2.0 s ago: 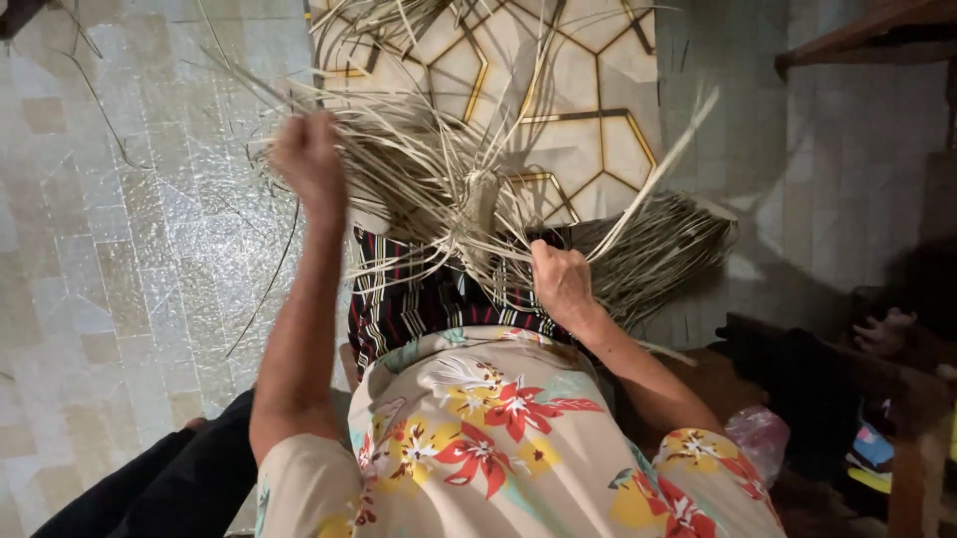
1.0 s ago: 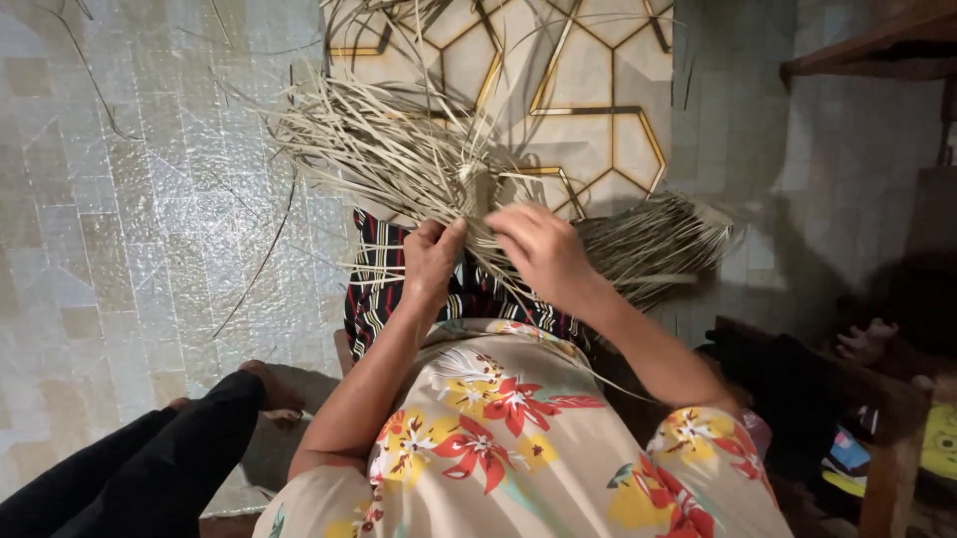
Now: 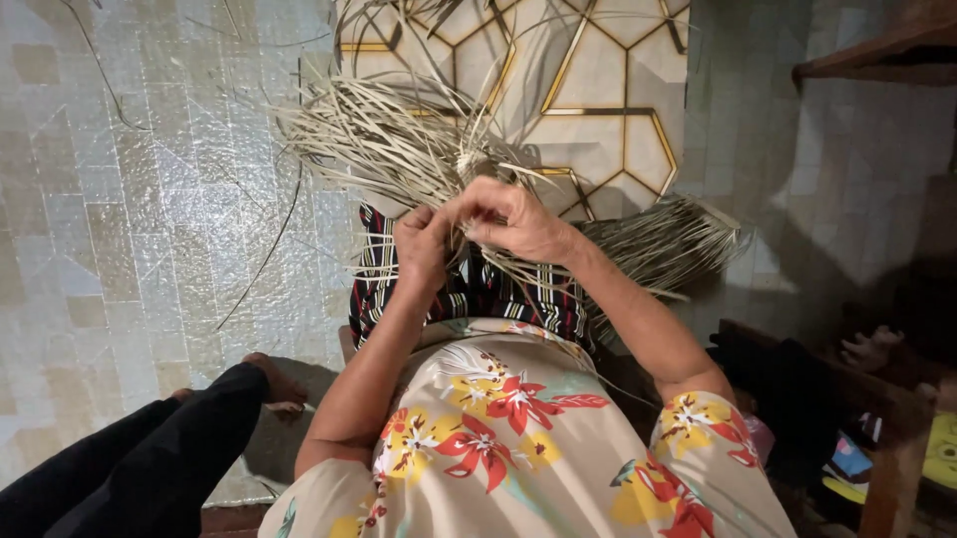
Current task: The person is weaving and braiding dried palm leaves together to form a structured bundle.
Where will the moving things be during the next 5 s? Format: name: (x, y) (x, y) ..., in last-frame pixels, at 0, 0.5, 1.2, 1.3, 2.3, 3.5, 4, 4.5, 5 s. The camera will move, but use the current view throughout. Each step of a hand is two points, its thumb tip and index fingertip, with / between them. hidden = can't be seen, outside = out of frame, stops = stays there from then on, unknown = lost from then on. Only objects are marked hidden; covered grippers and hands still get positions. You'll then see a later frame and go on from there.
partly woven palm leaf bundle: (464, 172) (462, 190) (459, 194) (460, 192) (450, 176) (456, 184) stops
left hand: (455, 204)/(452, 225) (452, 230)/(445, 230) (454, 242)/(447, 234) (454, 241)/(449, 237) (454, 233)/(454, 233) stops
right hand: (460, 237)/(458, 225) (465, 246)/(480, 228) (465, 253)/(472, 248) (466, 247)/(470, 246) (444, 233)/(438, 224) (467, 244)/(472, 233) (471, 239)/(492, 243) (474, 228)/(491, 239) (473, 242)/(473, 244)

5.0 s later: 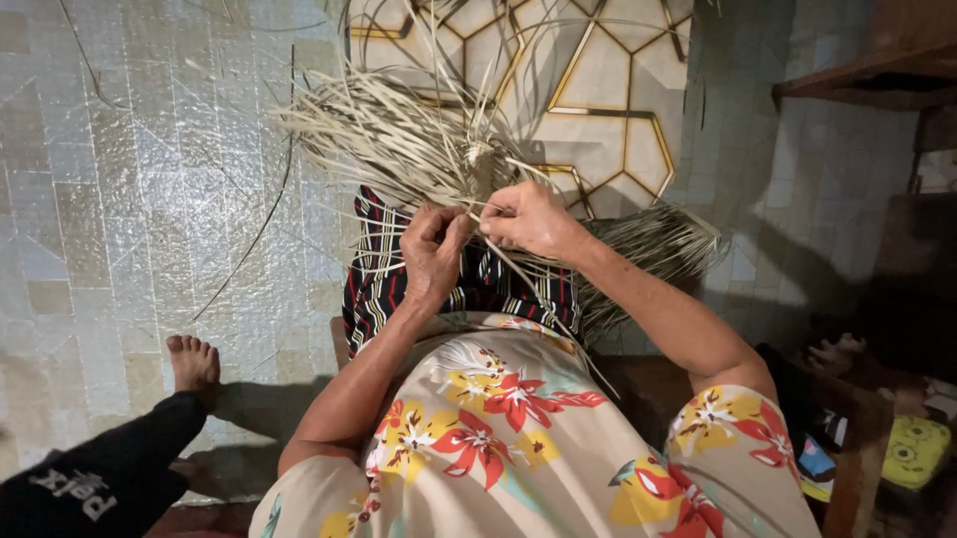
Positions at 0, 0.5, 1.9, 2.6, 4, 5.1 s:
partly woven palm leaf bundle: (470, 170) (460, 163) (461, 173) (461, 176) (437, 168) (448, 180)
left hand: (468, 217)/(466, 222) (457, 217)/(452, 221) (459, 218)/(455, 231) (454, 214)/(451, 225) stops
right hand: (483, 231)/(483, 233) (454, 227)/(427, 223) (469, 230)/(479, 225) (473, 239)/(477, 241) (440, 204)/(440, 194) (468, 233)/(491, 220)

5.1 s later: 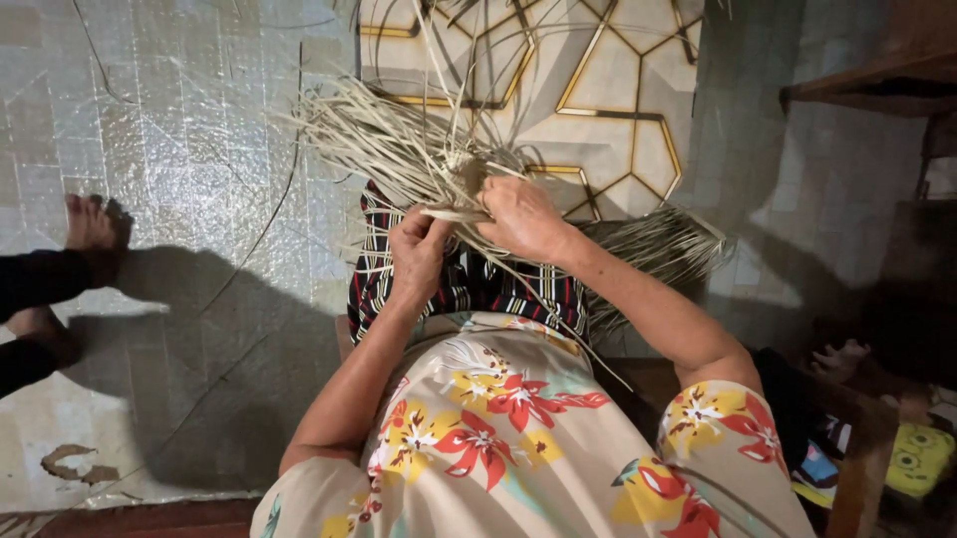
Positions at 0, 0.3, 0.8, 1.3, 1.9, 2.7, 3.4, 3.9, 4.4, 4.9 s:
partly woven palm leaf bundle: (456, 176) (456, 174) (443, 167) (438, 166) (449, 171) (465, 169) (525, 185) (510, 195) (510, 188) (491, 167)
left hand: (456, 211)/(455, 226) (458, 209)/(455, 220) (457, 205)/(450, 221) (434, 202)/(443, 202) (440, 194)/(447, 205) (446, 188)/(442, 213) (502, 178)/(498, 184) (368, 31)/(336, 41) (513, 206)/(503, 223) (488, 197)/(481, 204)
right hand: (475, 230)/(498, 218) (468, 222)/(472, 217) (457, 209)/(442, 216) (445, 202)/(460, 192) (469, 214)/(478, 202) (502, 267)/(509, 240) (564, 244)/(563, 254) (556, 244)/(558, 254) (550, 237)/(566, 227) (493, 200)/(478, 192)

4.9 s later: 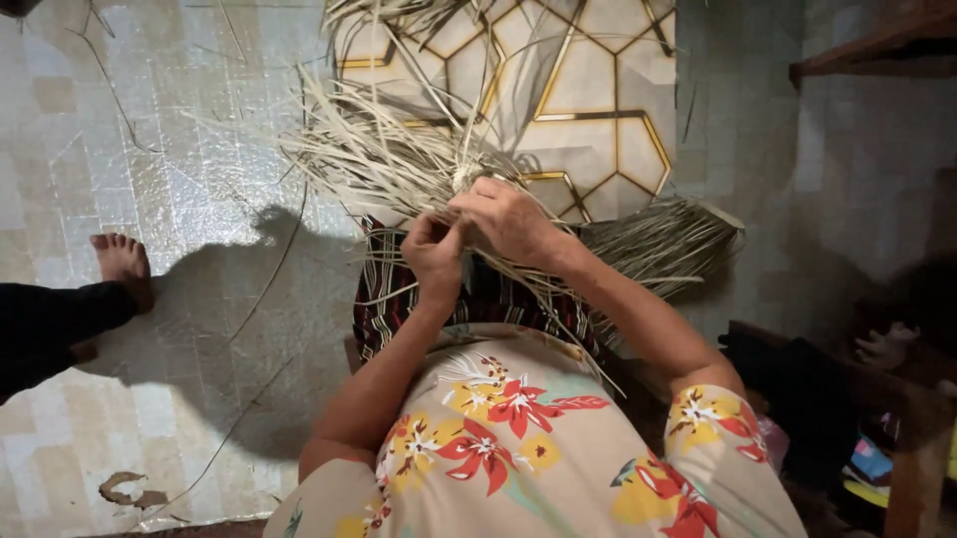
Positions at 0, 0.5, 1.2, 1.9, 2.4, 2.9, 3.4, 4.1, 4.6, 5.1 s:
partly woven palm leaf bundle: (461, 182) (455, 177) (457, 188) (454, 194) (446, 203) (443, 188) (444, 186) (450, 192) stops
left hand: (462, 211)/(456, 220) (448, 204)/(441, 226) (477, 295)/(474, 304) (434, 228)/(433, 240) (437, 239)/(438, 237) (439, 240)/(436, 232) (443, 235)/(442, 232) (441, 229)/(445, 243) (447, 236)/(448, 242) (450, 236)/(448, 244)
right hand: (466, 214)/(450, 209) (448, 227)/(452, 224) (462, 262)/(483, 230) (466, 258)/(479, 245) (458, 258)/(471, 244) (429, 235)/(429, 233) (437, 244)/(443, 239) (469, 243)/(467, 237) (471, 249)/(484, 248) (465, 251)/(462, 252)

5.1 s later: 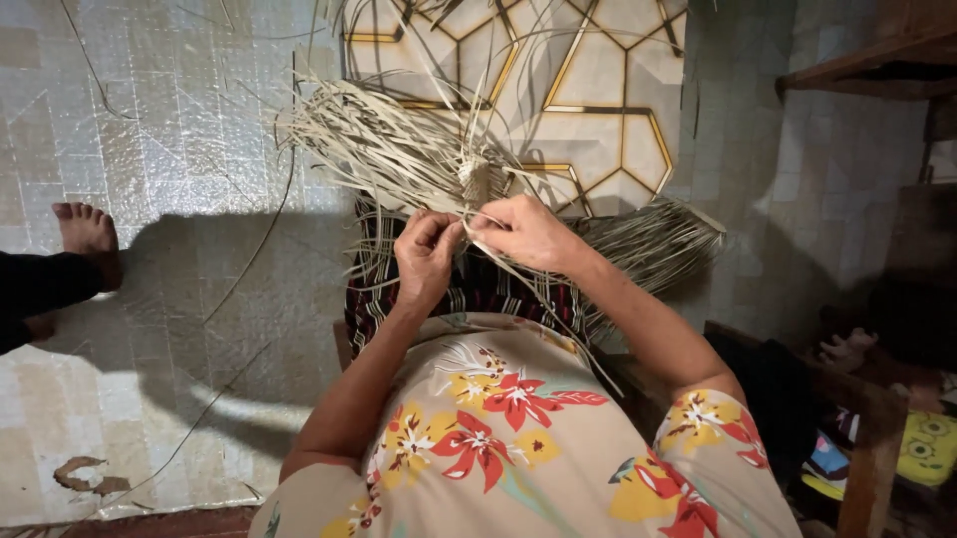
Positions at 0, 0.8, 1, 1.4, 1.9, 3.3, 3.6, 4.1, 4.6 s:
partly woven palm leaf bundle: (467, 182) (459, 177) (461, 178) (464, 182) (457, 176) (447, 176) (453, 179) (448, 177) (444, 175)
left hand: (463, 222)/(460, 230) (456, 218)/(456, 226) (456, 218)/(459, 225) (466, 220)/(467, 231) (467, 222)/(462, 230) (444, 213)/(447, 222) (453, 209)/(453, 222) (458, 219)/(455, 222) (448, 205)/(452, 215)
right hand: (479, 238)/(476, 239) (460, 238)/(469, 227) (469, 243)/(477, 232) (483, 234)/(495, 229) (454, 232)/(451, 242) (465, 238)/(464, 226) (476, 228)/(497, 229) (444, 227)/(445, 233) (447, 219)/(450, 198)

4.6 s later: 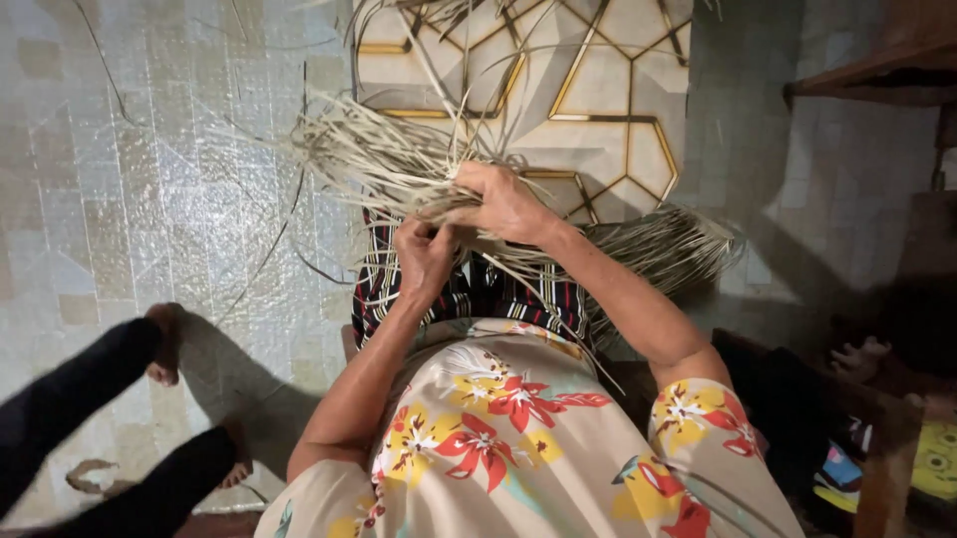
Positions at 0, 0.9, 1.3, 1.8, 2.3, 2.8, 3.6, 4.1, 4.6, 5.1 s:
partly woven palm leaf bundle: (450, 182) (467, 184) (459, 196) (457, 196) (444, 181) (451, 184) (456, 197) (548, 262) (586, 187) (563, 181)
left hand: (454, 211)/(457, 221) (456, 206)/(452, 220) (329, 142)/(333, 161) (454, 217)/(446, 225) (456, 208)/(438, 217) (440, 204)/(434, 220) (474, 309)/(468, 286) (492, 182)/(477, 134) (493, 40)/outside (541, 209)/(531, 190)
right hand: (452, 225)/(456, 204) (502, 259)/(507, 223) (496, 246)/(514, 252) (494, 240)/(512, 249) (449, 219)/(435, 209) (397, 309)/(405, 300) (444, 189)/(455, 133) (559, 272)/(576, 238) (612, 180)/(621, 182) (586, 170)/(598, 166)

